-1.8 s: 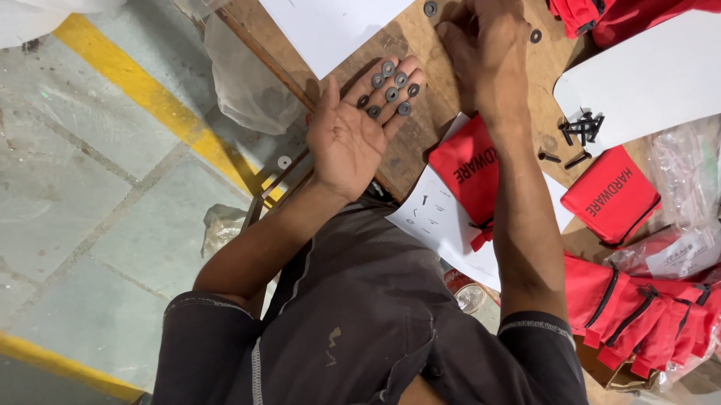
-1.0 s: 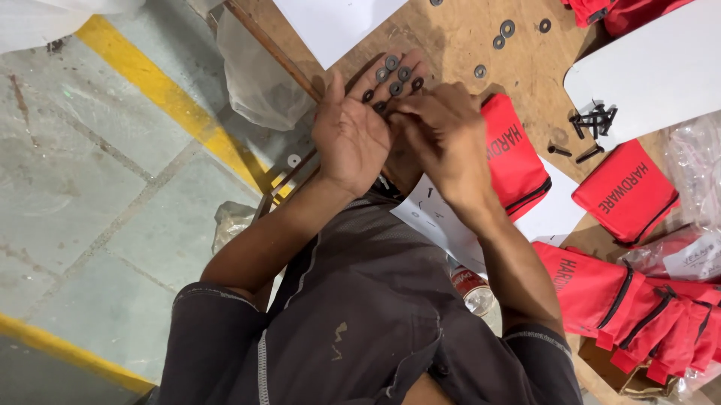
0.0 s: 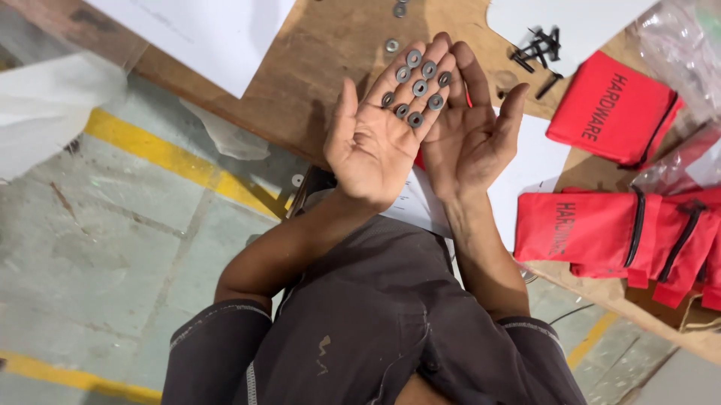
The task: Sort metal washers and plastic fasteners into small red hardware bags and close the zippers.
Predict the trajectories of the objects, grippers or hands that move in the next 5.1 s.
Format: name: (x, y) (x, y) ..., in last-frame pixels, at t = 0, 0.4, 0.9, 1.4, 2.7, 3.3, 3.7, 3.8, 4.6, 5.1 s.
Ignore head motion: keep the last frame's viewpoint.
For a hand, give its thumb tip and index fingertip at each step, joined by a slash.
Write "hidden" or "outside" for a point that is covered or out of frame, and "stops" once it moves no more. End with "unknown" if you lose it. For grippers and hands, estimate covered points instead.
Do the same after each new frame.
bunch of metal washers: (416, 88) (439, 101) (449, 107) (449, 110) (470, 141) (514, 185) (510, 176) (511, 176) hidden hidden
red zippered hardware bag: (425, 105) (425, 105) (425, 105) (425, 105) (425, 105) (433, 125) (472, 136) (486, 140) (503, 155) (497, 126)
left hand: (341, 81)/(417, 45) (368, 86)/(443, 63) (384, 87)/(456, 68) (385, 90)/(456, 77) (476, 125)/(515, 120) (467, 156)/(471, 143) (507, 164)/(518, 150) (517, 164)/(528, 152) (509, 153)/(513, 141) (505, 170)/(514, 153)
right hand: (529, 92)/(459, 58) (541, 109)/(479, 63) (526, 109)/(480, 71) (516, 111)/(478, 72) (475, 121)/(453, 102) (547, 160)/(501, 155) (547, 152)/(502, 156) (556, 146)/(497, 152) (594, 204)/(584, 170) (479, 192)/(488, 177)

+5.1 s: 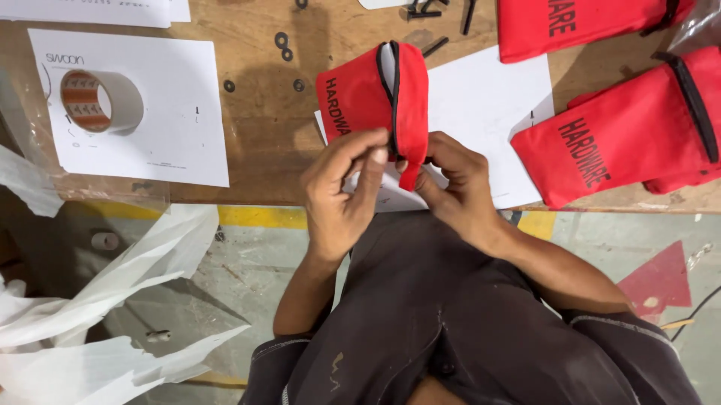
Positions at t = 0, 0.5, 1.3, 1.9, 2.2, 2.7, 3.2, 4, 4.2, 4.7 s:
red zippered hardware bag: (374, 105) (353, 113) (346, 139) (603, 96) (588, 153) stops
red zippered hardware bag: (586, 23) (586, 23) (586, 23) (586, 23) (586, 23) outside outside (345, 143) stops
left hand: (384, 152)/(382, 131) (389, 163)/(391, 142) (328, 90)/(322, 73) (402, 145)/(399, 129) (467, 181)/(475, 164) (417, 174)/(420, 159) (413, 175)/(418, 164) (317, 100)/(347, 55) (323, 93)/(363, 54) (316, 94)/(363, 57)
right hand: (402, 174)/(400, 156) (424, 146)/(408, 164) (392, 175)/(397, 165) (608, 120)/(628, 122) (674, 95)/outside outside outside (462, 30)/(471, 25) (416, 66)/(419, 57) (410, 63)/(400, 46)

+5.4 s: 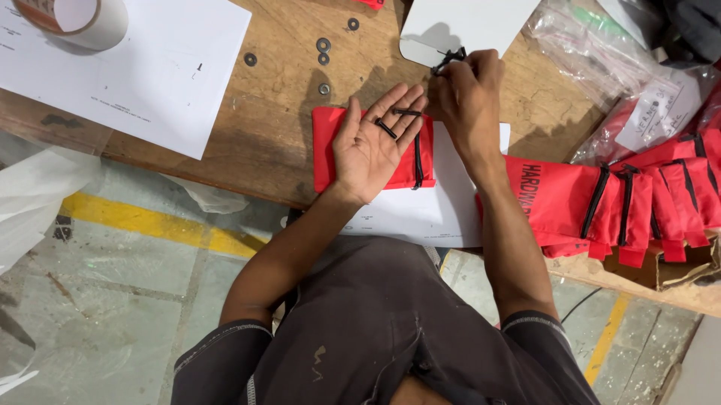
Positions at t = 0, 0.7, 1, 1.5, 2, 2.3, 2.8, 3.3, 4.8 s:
bunch of black bolts: (451, 61) (451, 61) (401, 117) stops
right hand: (443, 81)/(447, 75) (452, 81)/(454, 63) (459, 78)/(460, 71) (448, 86)/(451, 74) (407, 60)/(407, 48) (412, 98)/(404, 86) (481, 70)/(484, 59) (480, 68)/(485, 66) (441, 87)/(443, 73)

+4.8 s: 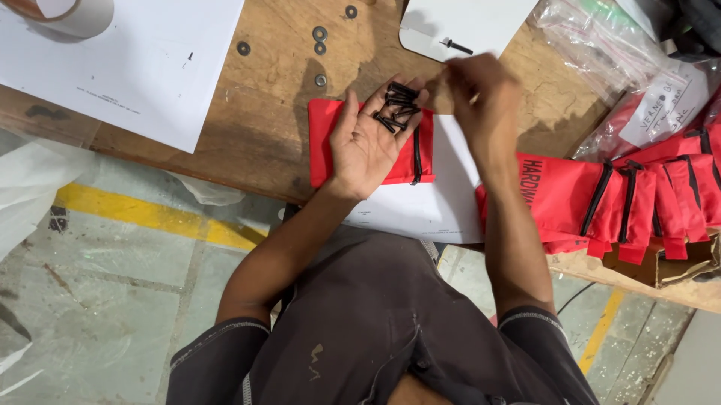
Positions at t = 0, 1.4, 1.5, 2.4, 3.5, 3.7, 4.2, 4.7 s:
red zippered hardware bag: (371, 143) (371, 143) (371, 143) (371, 143) (371, 143) (371, 143) (370, 138) (352, 135)
bunch of black bolts: (398, 106) (395, 101) (396, 99) (398, 103) (406, 104) (445, 133) (463, 144) (452, 156)
left hand: (347, 91)/(402, 75) (348, 76)/(403, 68) (349, 75)/(405, 68) (348, 80)/(406, 70) (367, 83)/(410, 86) (430, 114)/(459, 113) (444, 121)/(439, 93) (410, 142)/(410, 113)
right hand: (443, 79)/(445, 65) outside outside outside (481, 115)/(464, 95) (465, 110)/(443, 95) (484, 122)/(459, 110) (473, 128)/(437, 129)

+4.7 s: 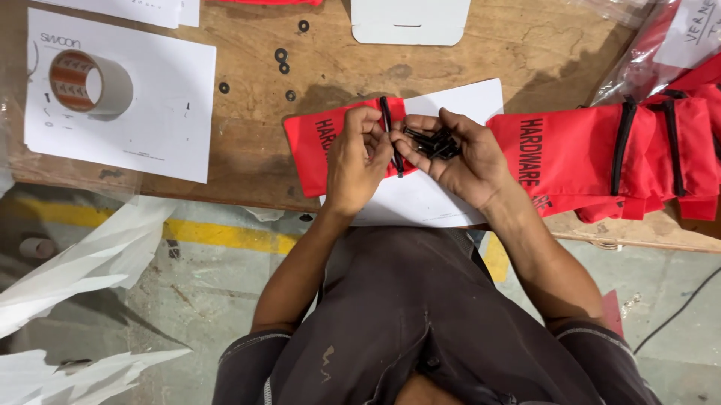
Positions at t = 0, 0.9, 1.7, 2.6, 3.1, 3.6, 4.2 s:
red zippered hardware bag: (338, 146) (373, 134) (382, 136) (378, 140) (365, 147) (386, 127) (401, 127)
left hand: (388, 139)/(376, 113) (412, 143)/(405, 120) (408, 141)/(401, 121) (375, 148)/(364, 126) (376, 150)/(372, 132) (394, 142)/(387, 115) (400, 146)/(390, 118)
right hand: (450, 108)/(411, 120) (435, 112)/(424, 123) (430, 152)/(409, 139) (601, 133)/(601, 106) (694, 183)/(689, 162) outside (472, 115)/(474, 97)

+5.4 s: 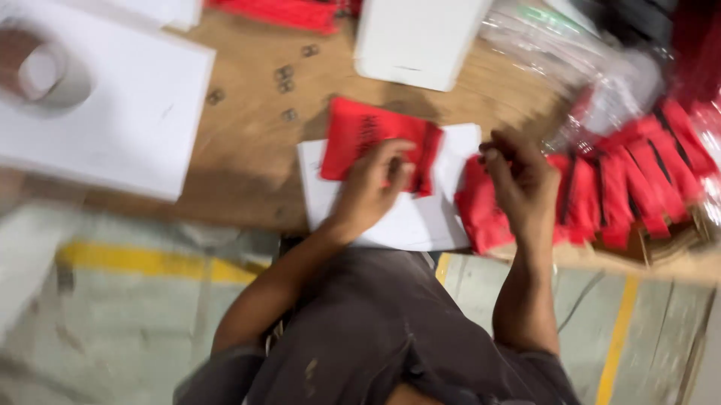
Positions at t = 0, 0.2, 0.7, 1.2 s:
red zippered hardware bag: (377, 146) (385, 143) (385, 134) (386, 146)
left hand: (408, 166)/(409, 146) (411, 172)/(412, 153) (415, 170)/(417, 157) (413, 176)/(414, 162)
right hand: (495, 155)/(499, 132) (617, 137)/(616, 125) unknown

